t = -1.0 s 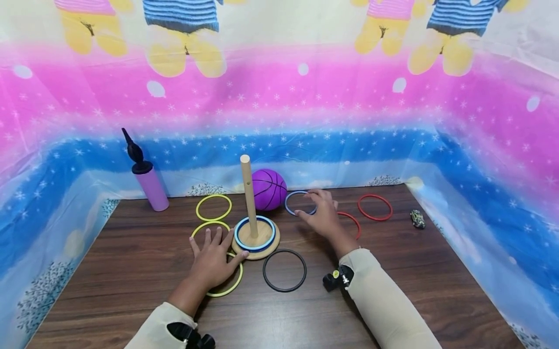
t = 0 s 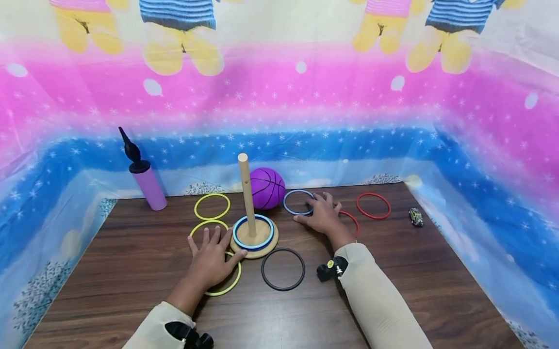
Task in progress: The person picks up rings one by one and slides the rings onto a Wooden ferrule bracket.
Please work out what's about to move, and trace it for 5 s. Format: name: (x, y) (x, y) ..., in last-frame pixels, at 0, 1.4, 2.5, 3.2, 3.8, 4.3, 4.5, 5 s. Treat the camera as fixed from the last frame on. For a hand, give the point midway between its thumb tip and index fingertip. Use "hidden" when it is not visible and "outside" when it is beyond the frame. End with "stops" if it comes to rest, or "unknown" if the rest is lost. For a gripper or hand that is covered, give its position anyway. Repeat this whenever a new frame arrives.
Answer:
light blue plastic ring: (299, 203) (303, 200) (305, 181) (289, 168) (268, 161) (250, 181) (250, 188) (250, 205)
right hand: (293, 207) (299, 204) (302, 188) (289, 178) (271, 172) (258, 189) (257, 196) (257, 210)

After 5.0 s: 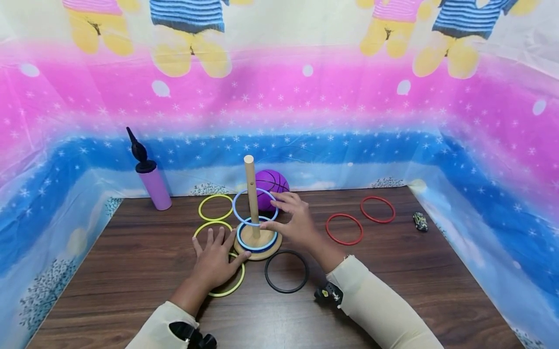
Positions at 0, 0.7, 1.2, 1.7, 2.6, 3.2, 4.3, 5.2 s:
light blue plastic ring: (255, 207) (255, 220) (256, 228) stops
right hand: (262, 212) (262, 222) (261, 229) (261, 231) (262, 232) (264, 231) (286, 234) (324, 226)

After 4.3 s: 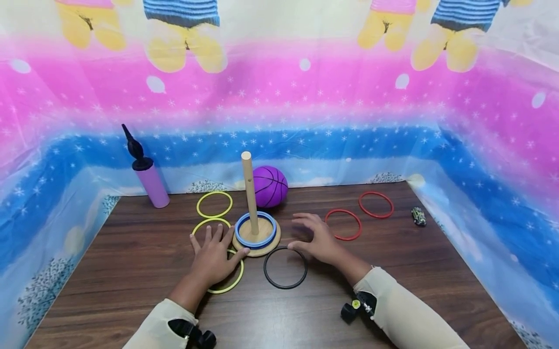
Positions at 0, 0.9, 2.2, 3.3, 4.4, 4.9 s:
red plastic ring: (343, 224) (343, 224) (342, 224) (332, 207) (302, 181) (283, 172)
right hand: (284, 231) (323, 222) (332, 224) (322, 208) (292, 186) (278, 175)

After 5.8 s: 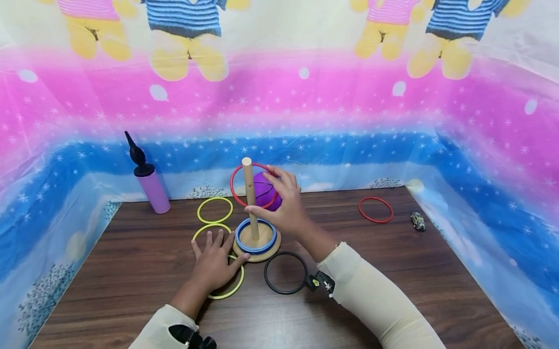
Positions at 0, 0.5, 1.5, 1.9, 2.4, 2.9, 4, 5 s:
red plastic ring: (254, 186) (254, 203) (255, 223) (255, 228) (255, 231) stops
right hand: (252, 189) (251, 206) (251, 223) (249, 230) (250, 232) (250, 233) (261, 230) (303, 213)

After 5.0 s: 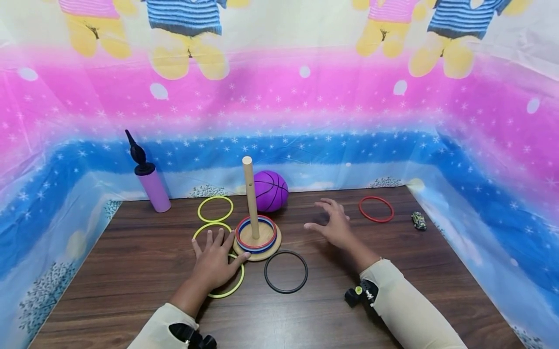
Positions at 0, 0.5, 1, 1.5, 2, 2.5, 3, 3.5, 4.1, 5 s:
red plastic ring: (376, 209) (376, 209) (376, 209) (376, 209) (377, 209) (376, 210) (375, 209) (370, 208) (358, 201) (341, 193)
right hand: (303, 212) (322, 205) (338, 203) (351, 203) (361, 202) (363, 204) (361, 207) (359, 202) (348, 199) (331, 195)

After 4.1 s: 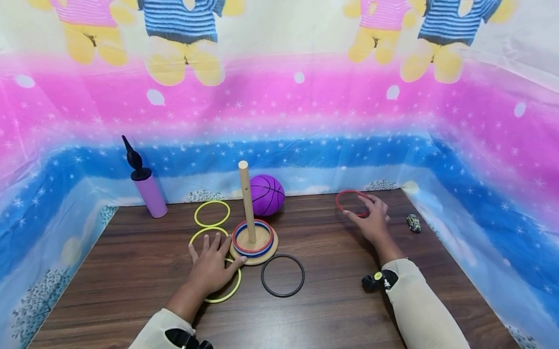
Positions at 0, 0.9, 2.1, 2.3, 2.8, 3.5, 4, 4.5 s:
red plastic ring: (354, 204) (336, 196) (300, 183) (294, 178) (280, 166) (255, 178) (252, 196) (251, 211)
right hand: (344, 202) (327, 198) (293, 187) (288, 183) (274, 171) (252, 183) (250, 200) (250, 214)

